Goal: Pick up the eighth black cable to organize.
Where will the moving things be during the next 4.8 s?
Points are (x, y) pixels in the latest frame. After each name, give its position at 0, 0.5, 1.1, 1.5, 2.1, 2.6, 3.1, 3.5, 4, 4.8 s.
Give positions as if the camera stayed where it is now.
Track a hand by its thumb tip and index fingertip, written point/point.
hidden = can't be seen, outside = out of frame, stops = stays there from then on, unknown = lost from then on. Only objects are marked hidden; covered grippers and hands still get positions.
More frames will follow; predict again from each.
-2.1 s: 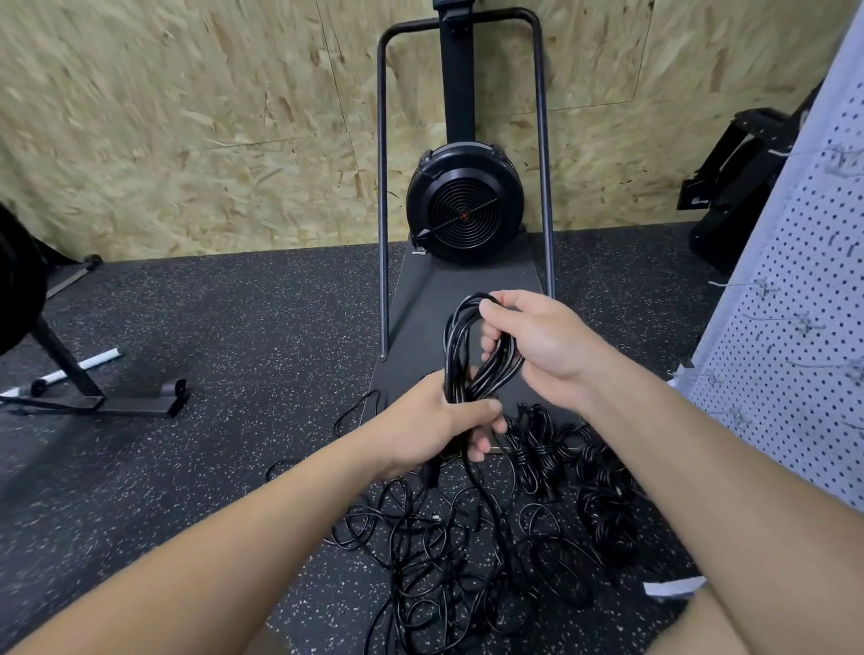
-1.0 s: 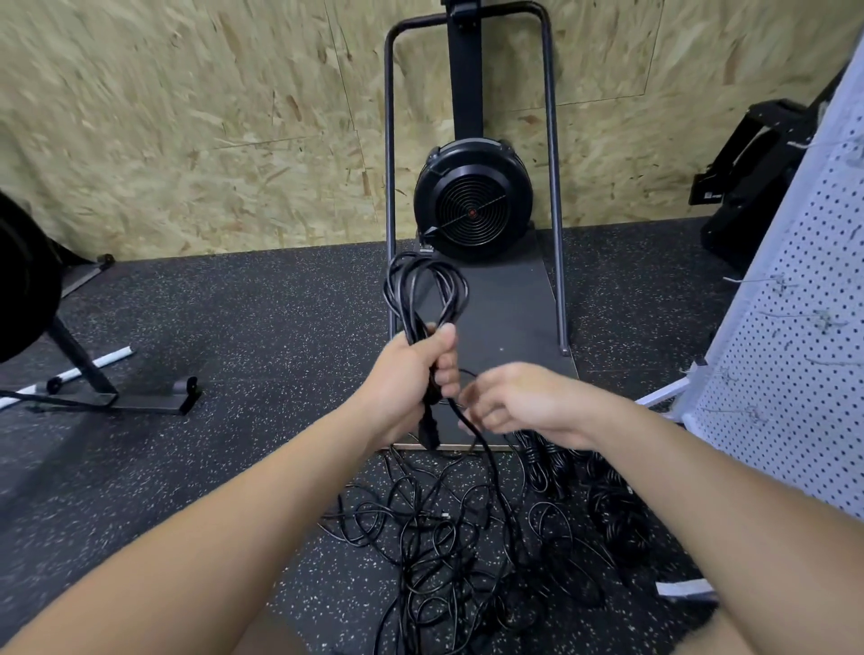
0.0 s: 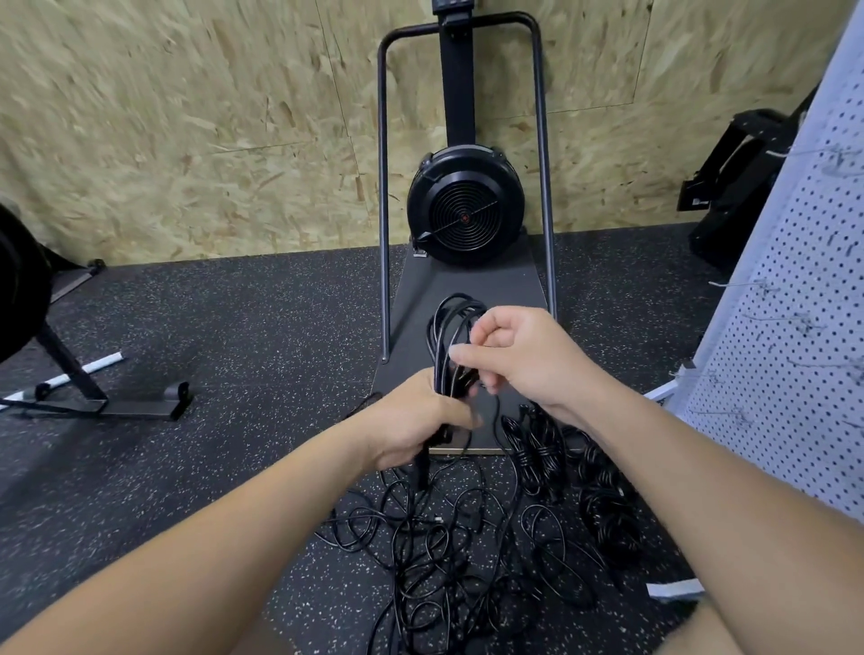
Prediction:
black power cable: (450, 365) (415, 344) (461, 356) (469, 364) (469, 362) (395, 314) (351, 308) (452, 362) (411, 334) (445, 345)
left hand: (479, 427)/(485, 397) (453, 379)/(446, 360) (494, 380)/(490, 406) (499, 393)/(501, 401) (500, 385)/(503, 404) (421, 307)/(429, 319) (381, 302)/(383, 317) (496, 388)/(480, 393) (449, 356)/(435, 355) (472, 361)/(479, 367)
right hand: (454, 358)/(475, 352) (483, 337)/(480, 348) (492, 295)/(488, 305) (473, 325)/(476, 325) (485, 318)/(504, 320) (435, 367)/(426, 404) (469, 366)/(470, 378) (450, 342)/(482, 351) (482, 348)/(483, 368) (492, 291)/(504, 285)

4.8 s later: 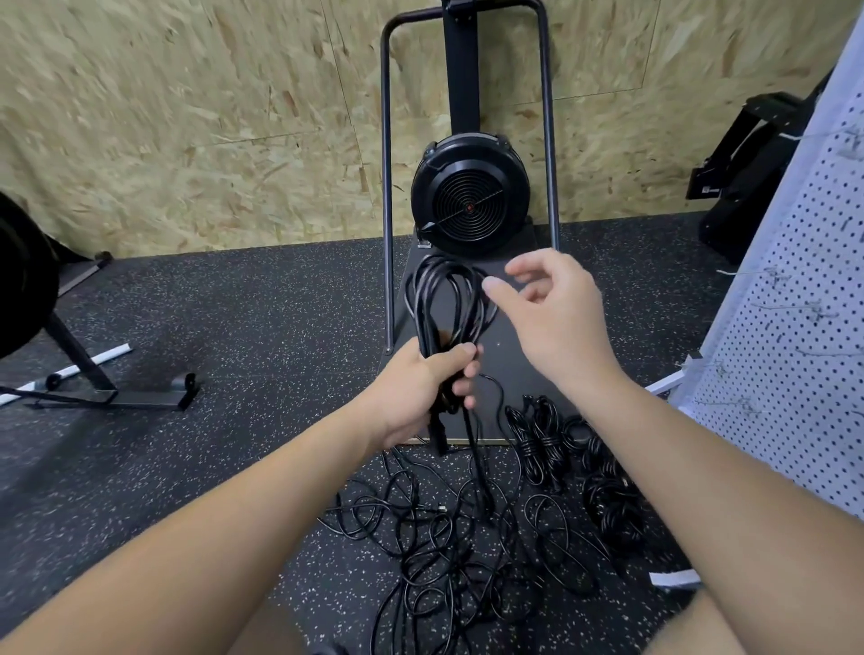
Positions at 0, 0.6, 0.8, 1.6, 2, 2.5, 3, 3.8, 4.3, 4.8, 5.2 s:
black power cable: (447, 334) (365, 300) (380, 302) (429, 333) (394, 318) (450, 347) (414, 303) (432, 346) (434, 347) (424, 343) (468, 362)
left hand: (474, 350)/(482, 356) (399, 309)/(402, 314) (409, 317)/(408, 328) (456, 368)/(458, 354) (439, 340)/(426, 334) (487, 378)/(484, 379) (448, 315)/(433, 331) (449, 315)/(456, 372) (453, 381)/(448, 376) (447, 381)/(452, 377) (497, 400)/(492, 413)
right hand: (494, 279)/(506, 273) (474, 406)/(479, 407) (450, 344)/(459, 360) (465, 340)/(485, 366) (485, 329)/(487, 344) (478, 302)/(470, 288) (473, 379)/(456, 368) (452, 357)/(470, 351) (459, 346)/(473, 316) (465, 312)/(463, 323) (512, 285)/(499, 295)

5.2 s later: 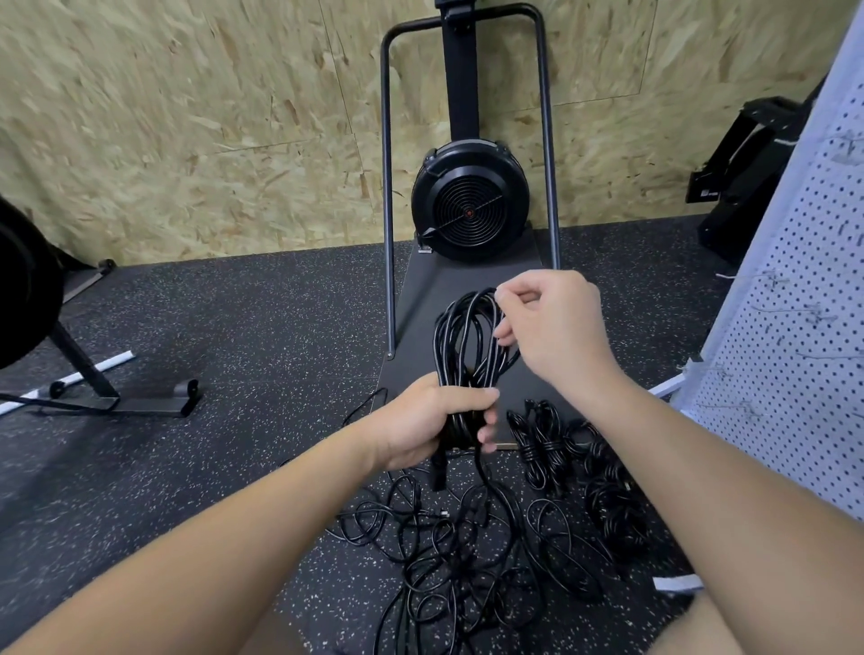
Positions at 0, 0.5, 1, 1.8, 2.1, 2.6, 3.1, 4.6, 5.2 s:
black power cable: (468, 367) (422, 323) (362, 302) (409, 325) (407, 336) (467, 361) (472, 356) (488, 354) (481, 355)
left hand: (498, 405)/(493, 418) (455, 338)/(447, 346) (392, 318)/(392, 329) (434, 351)/(433, 354) (434, 357)/(424, 365) (486, 354)/(500, 385) (492, 392)/(484, 398) (508, 375)/(521, 376) (506, 374)/(498, 387)
right hand: (511, 291)/(499, 301) (512, 375)/(478, 358) (456, 372)/(459, 381) (455, 364)/(465, 360) (463, 326)/(463, 339) (504, 299)/(504, 302) (457, 335)/(468, 325) (499, 271)/(509, 293) (492, 279)/(522, 305)

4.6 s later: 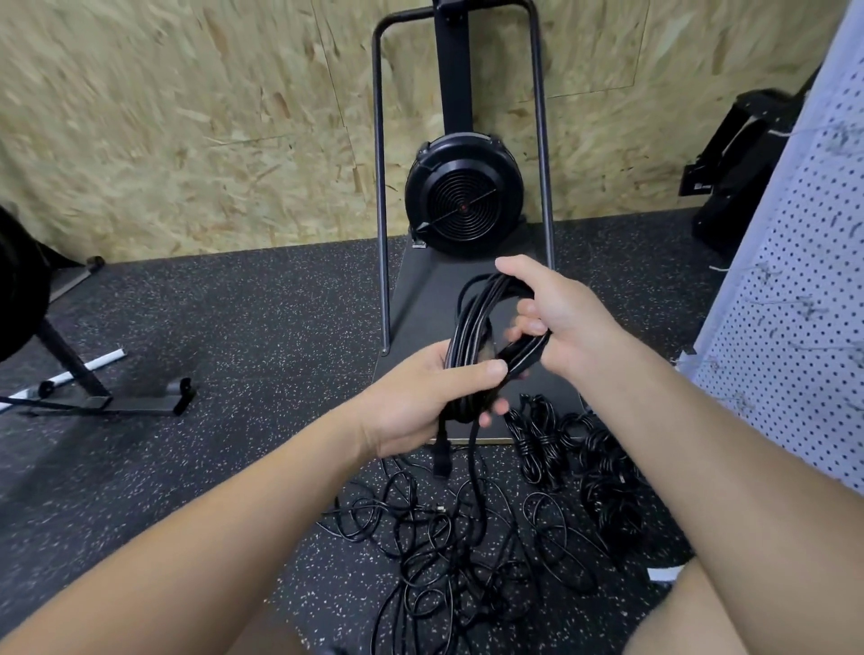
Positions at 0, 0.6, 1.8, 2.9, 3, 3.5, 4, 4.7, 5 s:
black power cable: (483, 348) (476, 350) (403, 327) (405, 335) (410, 336) (428, 370) (489, 460) (417, 342) (442, 395)
left hand: (503, 370)/(516, 371) (501, 369)/(493, 382) (440, 350)/(436, 357) (432, 350)/(422, 366) (437, 353)/(425, 367) (441, 405)/(414, 420) (465, 491)/(459, 480) (405, 372)/(404, 349) (422, 410)/(422, 396)
right hand: (494, 265)/(504, 287) (487, 273)/(517, 299) (463, 391)/(473, 408) (492, 422)/(504, 417) (484, 427)/(482, 408) (503, 281)/(503, 309) (470, 341)/(477, 351) (445, 420)/(486, 438) (454, 416)/(487, 432)

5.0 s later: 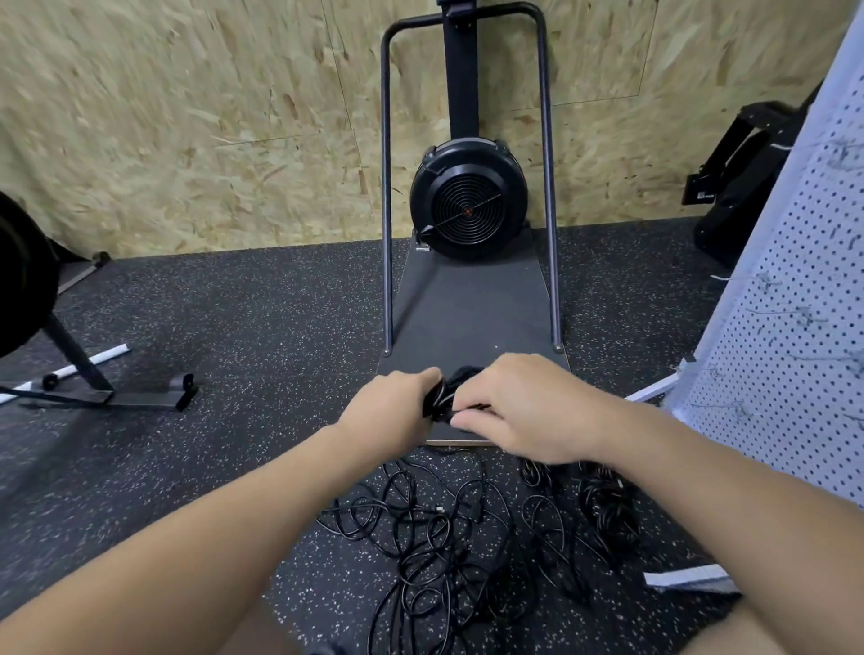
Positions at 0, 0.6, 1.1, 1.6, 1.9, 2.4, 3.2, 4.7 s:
black power cable: (445, 396) (479, 402) (430, 345) (485, 437) (489, 426) (437, 347) (487, 434) (466, 412)
left hand: (425, 410)/(425, 397) (446, 417)/(435, 404) (414, 370)/(412, 364) (484, 471)/(456, 425) (486, 465)/(451, 422) (455, 375)/(436, 333) (491, 469)/(450, 429) (481, 447)/(442, 404)
right hand: (457, 416)/(489, 432) (503, 378)/(507, 384) (467, 416)/(490, 438) (488, 392)/(497, 398) (496, 377)/(496, 384) (500, 402)/(497, 413) (487, 393)/(494, 391) (479, 390)/(482, 397)

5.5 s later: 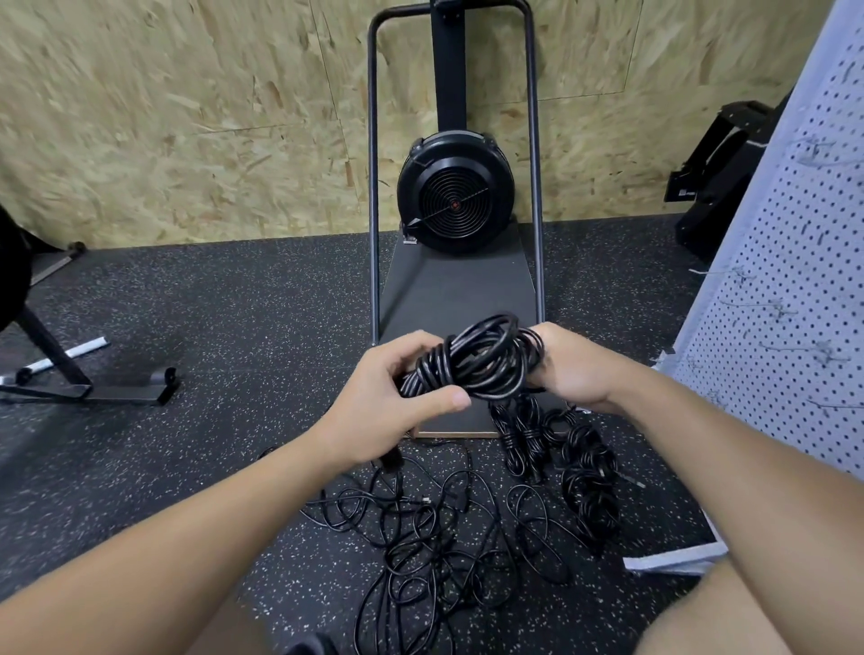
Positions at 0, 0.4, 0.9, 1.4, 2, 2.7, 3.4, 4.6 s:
black power cable: (459, 367) (422, 333) (423, 373) (433, 378) (426, 373) (438, 349) (438, 382) (457, 371)
left hand: (462, 397)/(457, 368) (441, 345)/(409, 318) (451, 389)/(428, 360) (456, 411)/(444, 367) (462, 361)/(437, 350) (472, 355)/(423, 347) (449, 363)/(440, 372) (464, 368)/(469, 355)
right hand: (497, 374)/(508, 390) (481, 382)/(471, 405) (487, 392)/(450, 382) (458, 391)/(464, 407) (465, 335)/(488, 371) (472, 357)/(494, 382) (467, 349)/(499, 364) (484, 307)/(477, 357)

